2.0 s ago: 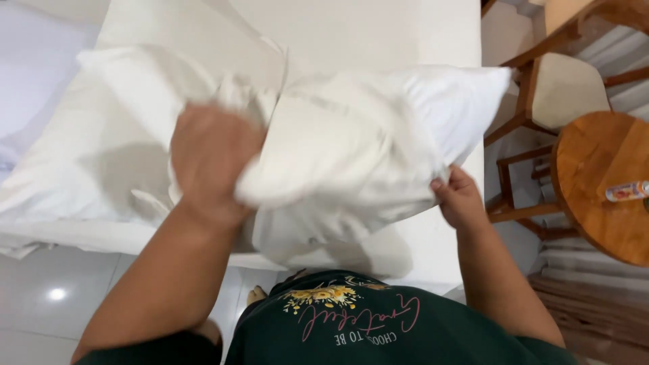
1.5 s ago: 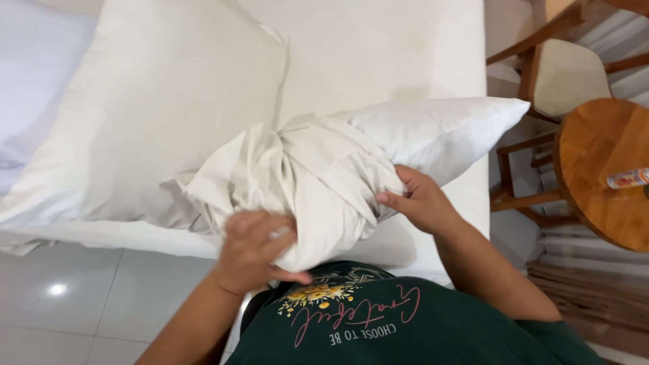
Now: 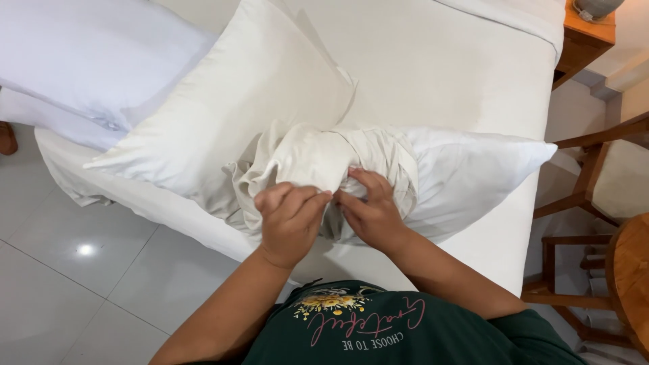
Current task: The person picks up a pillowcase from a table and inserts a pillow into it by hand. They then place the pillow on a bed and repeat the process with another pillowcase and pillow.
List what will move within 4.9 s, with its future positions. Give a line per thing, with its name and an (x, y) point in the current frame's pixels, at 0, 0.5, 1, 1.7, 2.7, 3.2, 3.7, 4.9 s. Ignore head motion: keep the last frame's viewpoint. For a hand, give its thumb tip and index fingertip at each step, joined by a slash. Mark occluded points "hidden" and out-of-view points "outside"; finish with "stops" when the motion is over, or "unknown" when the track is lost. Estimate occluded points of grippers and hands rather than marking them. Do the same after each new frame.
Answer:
white pillow: (446, 180) (436, 174) (430, 175) (430, 172) (436, 173) (431, 173) (432, 177) (525, 208)
cream pillowcase: (324, 172) (310, 167) (309, 170) (319, 172) (325, 175) (316, 160) (318, 170) (348, 223)
left hand: (324, 199)/(330, 194) (340, 206)/(341, 198) (344, 210)/(343, 205) (322, 171)/(320, 159) (310, 175)/(314, 168) (333, 186)/(341, 177) (335, 191)/(337, 166) (269, 207)/(277, 222)
right hand: (342, 206)/(337, 194) (339, 189)/(332, 174) (338, 199)/(339, 180) (339, 185)/(333, 161) (362, 169)/(358, 168) (338, 188)/(335, 174) (355, 186)/(352, 171) (484, 182)/(479, 192)

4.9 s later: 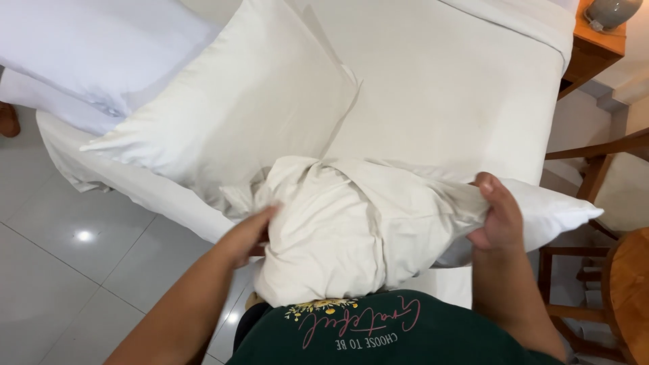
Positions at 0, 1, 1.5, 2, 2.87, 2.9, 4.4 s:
white pillow: (527, 213) (385, 194) (411, 188) (415, 146) (503, 146) (493, 158) (527, 129)
cream pillowcase: (350, 223) (282, 209) (310, 220) (342, 224) (354, 190) (349, 192) (395, 188)
left hand: (273, 205)/(280, 221) (203, 255)/(203, 239) (300, 174)/(277, 174) (308, 257)/(282, 252) (295, 245)/(299, 243) (289, 255)/(299, 249) (300, 212)/(303, 197)
right hand: (486, 185)/(480, 194) (423, 238)/(424, 232) (345, 159)/(347, 161) (415, 171)/(413, 175) (519, 179)/(518, 174) (501, 198)/(504, 188) (578, 188)/(565, 175)

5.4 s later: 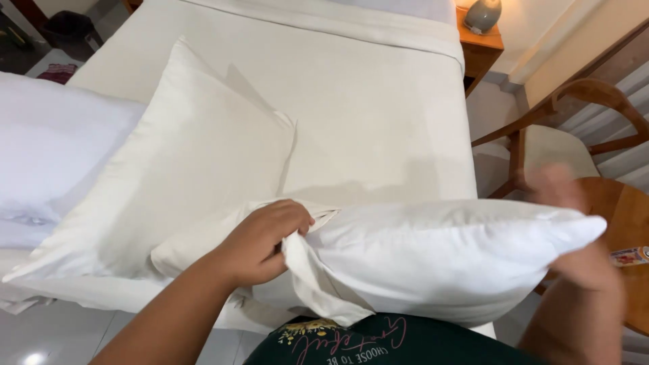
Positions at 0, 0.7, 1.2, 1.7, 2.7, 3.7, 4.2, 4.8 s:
white pillow: (426, 253) (353, 216) (325, 243) (344, 282) (305, 362) (201, 326) (154, 283) (56, 348)
cream pillowcase: (284, 269) (343, 121) (325, 160) (311, 188) (170, 305) outside (187, 358) outside
left hand: (297, 249)/(300, 238) (313, 141)/(309, 109) (300, 187)/(305, 179) (305, 277)/(309, 264) outside outside outside outside
right hand: (567, 320)/(553, 287) (377, 285)/(391, 247) (309, 324)/(294, 294) (405, 226)/(402, 206) (324, 275)/(311, 259) (259, 275)/(246, 263) (251, 227)/(241, 197) outside/(186, 357)

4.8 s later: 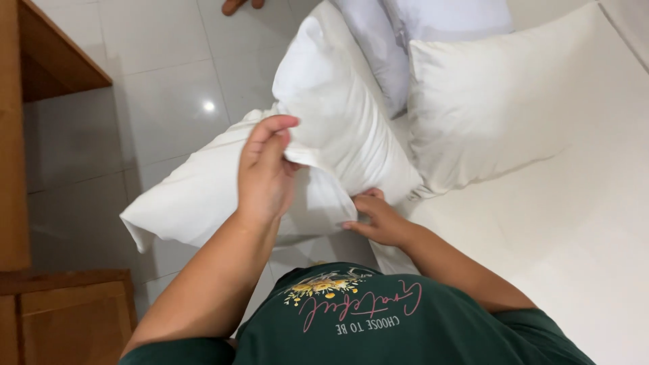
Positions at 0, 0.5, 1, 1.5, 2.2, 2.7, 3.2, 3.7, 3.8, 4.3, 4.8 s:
white pillow: (335, 127) (280, 172) (293, 165) (287, 148) (279, 239) (290, 224) (281, 228) (270, 240) (270, 234) (286, 224) (278, 225)
cream pillowcase: (228, 188) (283, 242) (304, 224) (290, 210) (285, 280) (286, 258) (281, 262) (270, 268) (265, 261) (288, 250) (271, 243)
left hand: (284, 134)/(292, 123) (153, 214)/(155, 208) (187, 203)/(182, 185) (181, 188)/(145, 160) (201, 291)/(181, 275) (208, 201)/(215, 194) (194, 215)/(199, 210) (182, 241)/(178, 232) (170, 224)/(168, 223) (187, 199)/(196, 197) (214, 200)/(224, 198)
right hand: (346, 225)/(343, 210) (382, 221)/(382, 216) (398, 185)/(393, 179) (420, 185)/(418, 180) (376, 263)/(376, 265) (387, 257)/(388, 262) (365, 244)/(363, 228) (343, 270)/(332, 262) (345, 270)/(334, 262) (383, 220)/(367, 226) (379, 231)/(385, 216)

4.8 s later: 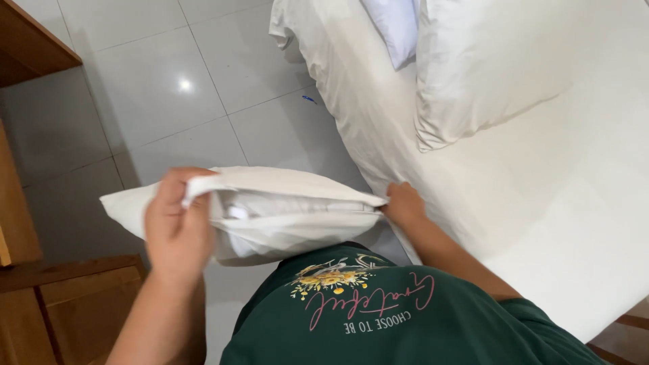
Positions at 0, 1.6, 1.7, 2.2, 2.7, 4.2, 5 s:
white pillow: (279, 206) hidden (569, 58) (549, 43) (506, 71) (506, 84) (544, 111)
cream pillowcase: (274, 225) outside outside (576, 103) (549, 95) (563, 106) (631, 87)
left hand: (209, 188)/(219, 184) (518, 13)/(543, 5) (542, 20)/outside (487, 44)/(511, 44) (460, 50)/(486, 40) (471, 65)/(475, 64) (475, 107)/(465, 78)

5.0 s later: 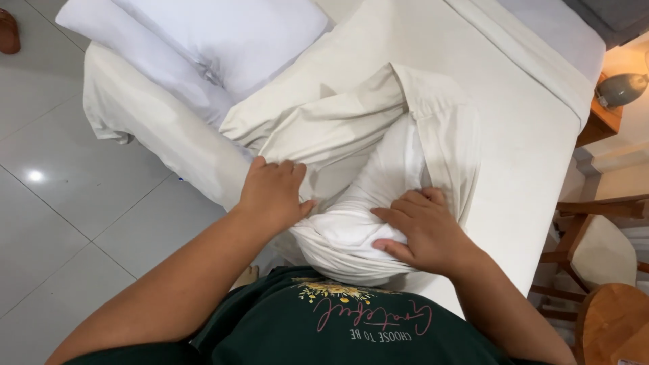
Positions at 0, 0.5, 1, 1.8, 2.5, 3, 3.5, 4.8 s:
white pillow: (365, 198) (356, 199) (360, 200) (369, 165) (364, 137) (339, 146) (360, 155) hidden
cream pillowcase: (416, 162) (401, 181) (418, 174) (363, 184) (360, 191) (347, 192) (365, 200) (369, 182)
left hand: (313, 203)/(295, 177) (287, 186)/(285, 153) (298, 173)/(299, 156) (328, 212)/(327, 195) (310, 189)/(319, 166) (323, 115)/(320, 101) (352, 140)/(353, 124) (342, 230)/(345, 197)
right hand: (376, 245)/(376, 213) (358, 253)/(359, 217) (366, 237)/(362, 208) (316, 215)/(315, 196) (396, 107)/(421, 82) (366, 141)/(367, 103) (379, 154)/(407, 98) (403, 151)/(440, 148)

